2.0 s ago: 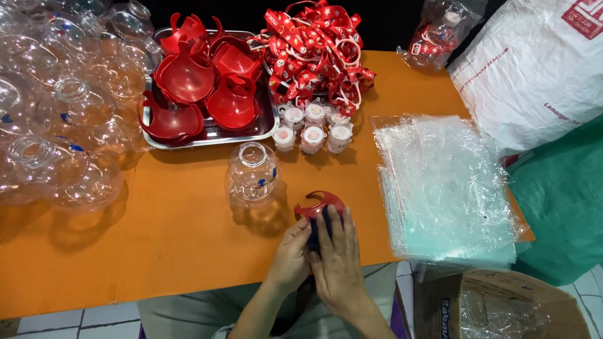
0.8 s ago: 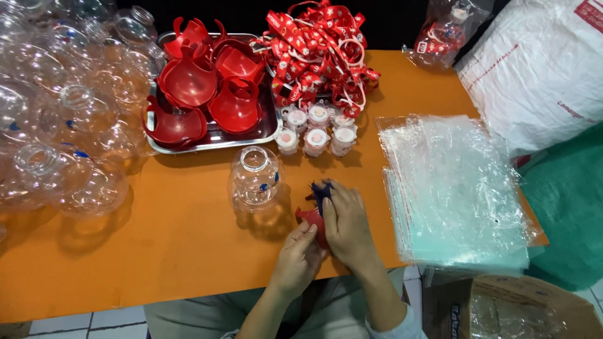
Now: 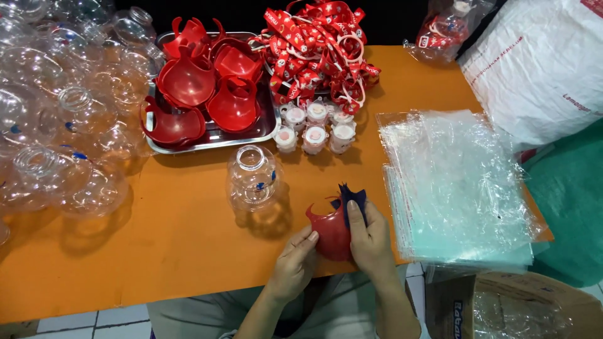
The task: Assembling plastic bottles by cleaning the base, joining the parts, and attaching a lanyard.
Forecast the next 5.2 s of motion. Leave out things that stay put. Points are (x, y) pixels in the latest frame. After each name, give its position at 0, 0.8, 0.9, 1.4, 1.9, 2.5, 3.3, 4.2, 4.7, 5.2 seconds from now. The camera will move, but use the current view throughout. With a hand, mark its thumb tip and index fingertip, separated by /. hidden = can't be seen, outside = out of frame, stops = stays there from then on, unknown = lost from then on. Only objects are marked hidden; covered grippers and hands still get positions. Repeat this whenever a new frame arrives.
red plastic cape-shaped bottle base: (332, 233) (341, 225) (341, 224) (341, 216) (345, 218) (343, 221) (332, 232) (312, 245) (309, 256) (318, 266)
dark blue cleaning cloth: (351, 202) (377, 185) (375, 183) (358, 199) stops
clear plastic snowman bottle: (253, 178) (253, 178) (253, 178) (253, 178) (253, 178) (265, 190) (285, 216) (275, 217) (287, 232) (295, 244)
left hand: (315, 233)/(336, 228) (318, 232)/(331, 223) (318, 233)/(330, 225) (332, 240)/(344, 235) (288, 229)/(259, 211) (289, 215)/(253, 181) (270, 234)/(267, 189) (295, 241)/(275, 202) (300, 251)/(292, 212) (303, 262)/(300, 219)
right hand: (351, 204)/(338, 206) (378, 183)/(380, 165) (375, 179)/(376, 160) (337, 230)/(357, 185) (327, 236)/(359, 192) (331, 240)/(347, 192) (327, 249)/(333, 197) (295, 268)/(319, 209) (323, 234)/(312, 217) (320, 228)/(311, 213)

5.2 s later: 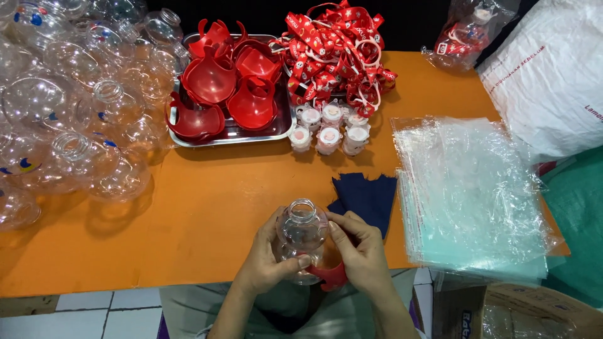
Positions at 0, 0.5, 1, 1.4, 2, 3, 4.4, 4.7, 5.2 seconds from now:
red plastic cape-shaped bottle base: (325, 264) (327, 264) (316, 261) (306, 245) (315, 213) (292, 207) (295, 204) stops
clear plastic snowman bottle: (303, 240) (304, 240) (309, 242) (298, 229) (301, 217) (295, 212) (298, 210) (298, 209) (296, 206)
left hand: (310, 257)/(310, 215) (311, 254)/(310, 210) (318, 264)/(307, 209) (306, 244)/(277, 193) (321, 249)/(283, 190) (318, 236)/(269, 194) (319, 238)/(275, 193) (315, 234)/(275, 189) (315, 231)/(266, 187)
right hand: (329, 226)/(320, 211) (324, 217)/(310, 211) (322, 214)/(307, 214) (332, 225)/(326, 198) (323, 215)/(327, 172) (295, 240)/(317, 186) (300, 239)/(318, 188) (300, 237)/(318, 188) (300, 232)/(319, 185)

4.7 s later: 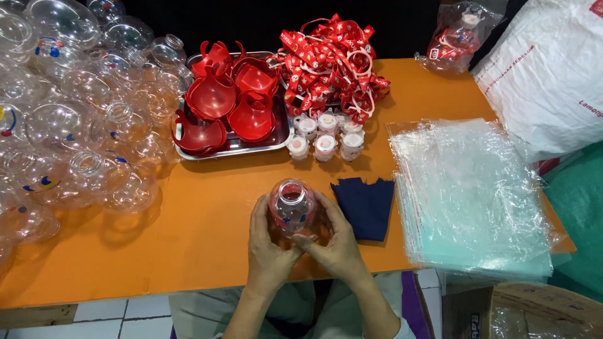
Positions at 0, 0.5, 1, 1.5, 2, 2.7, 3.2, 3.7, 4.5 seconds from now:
red plastic cape-shaped bottle base: (292, 207) (291, 204) (289, 191) (280, 179) stops
clear plastic snowman bottle: (294, 212) (292, 208) (290, 197) (280, 183) stops
red printed lanyard with pink ring: hidden hidden hidden hidden hidden (362, 55) (362, 62) outside (377, 192)
left hand: (310, 235)/(272, 194) (310, 232)/(263, 192) (304, 223)/(263, 184) (297, 214)/(253, 176) (280, 206)/(232, 168) (372, 129)/(359, 113) (375, 104)/(364, 98) (377, 96)/(380, 96) (359, 162)/(359, 173)
right hand: (295, 238)/(313, 191) (295, 234)/(313, 189) (295, 223)/(313, 183) (302, 213)/(314, 181) (334, 146)/(334, 135) (367, 67)/(373, 70) (362, 66)/(367, 67) outside (387, 154)/(372, 159)

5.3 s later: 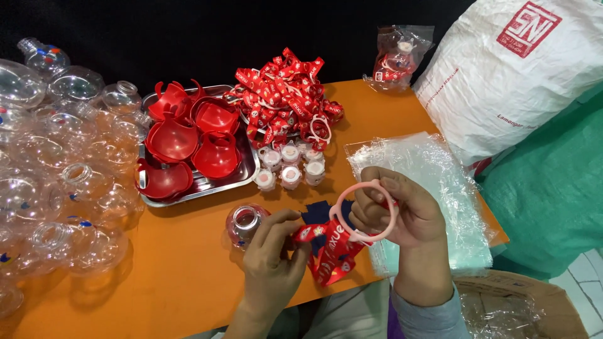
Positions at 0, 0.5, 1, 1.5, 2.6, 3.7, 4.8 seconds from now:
red printed lanyard with pink ring: (345, 231) (348, 221) (342, 218) (344, 222) (355, 222) (290, 246) (278, 263)
left hand: (301, 236)/(299, 230) (310, 242)/(297, 224) (315, 260)/(327, 251) (310, 228)/(313, 216) (346, 253)/(339, 232) (195, 282)/(195, 272) (184, 283)/(185, 273)
right hand: (383, 182)/(383, 204) (387, 170)/(382, 186) (372, 173)/(369, 192) (375, 179)/(367, 182) (389, 178)/(384, 194) (363, 222)/(358, 205) (324, 241)/(318, 224)

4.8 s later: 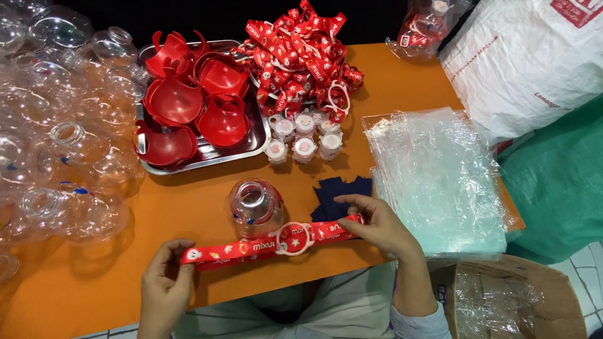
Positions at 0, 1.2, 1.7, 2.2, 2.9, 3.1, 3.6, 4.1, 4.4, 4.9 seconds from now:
red printed lanyard with pink ring: (290, 241) (269, 253) (263, 245) (263, 235) (263, 234) (264, 233) (266, 238) (268, 238) (269, 237) (273, 239)
left hand: (190, 257)/(191, 246) (262, 257)/(259, 250) (243, 223)/(243, 219) (240, 208)/(240, 206) (233, 201)/(236, 191) (231, 206)/(232, 197) (238, 195)/(245, 198) (237, 192)/(244, 203) (241, 192)/(246, 203) (237, 192)/(241, 192)
right hand: (341, 221)/(334, 203) (279, 244)/(275, 231) (269, 214)/(275, 216) (274, 200)/(277, 209) (269, 195)/(268, 195) (269, 192)/(266, 191) (276, 182)/(282, 195) (280, 180)/(286, 191) (280, 182)/(288, 192) (283, 195)/(283, 207)

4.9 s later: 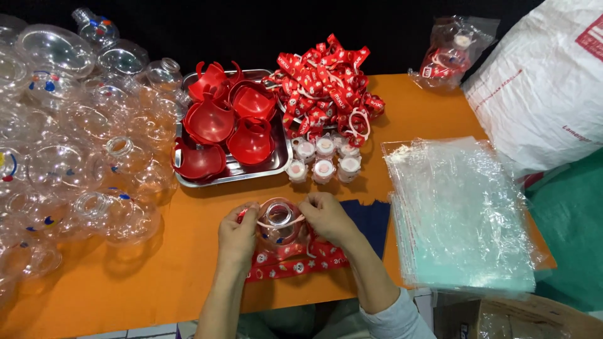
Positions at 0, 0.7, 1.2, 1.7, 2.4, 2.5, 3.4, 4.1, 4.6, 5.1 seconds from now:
red plastic cape-shaped bottle base: (281, 216) (281, 216) (281, 216) (281, 216) (289, 221) (289, 222) (290, 226) (292, 220) (297, 222) (297, 222)
clear plastic snowman bottle: (282, 227) (282, 227) (282, 227) (282, 227) (290, 234) (291, 235) (294, 232) stops
red printed lanyard with pink ring: (287, 252) (286, 252) (286, 249) (287, 252) (292, 254) (292, 254) (272, 259) (287, 256) (297, 258) (300, 257)
left hand: (256, 204)/(260, 205) (257, 217)/(254, 227) (258, 214)/(265, 216) (257, 218)/(256, 230) (262, 228)/(263, 230) (265, 229)/(261, 236) (267, 239)/(273, 253) (269, 225)/(268, 236) (316, 252)/(294, 204) (317, 251)/(296, 204)
right hand: (299, 210)/(298, 221) (303, 205)/(316, 217) (306, 216)/(313, 225) (309, 210)/(314, 228) (320, 211)/(322, 230) (315, 218)/(317, 231) (278, 253)/(287, 204) (314, 226)/(320, 187) (315, 217)/(320, 234) (321, 216)/(325, 229)

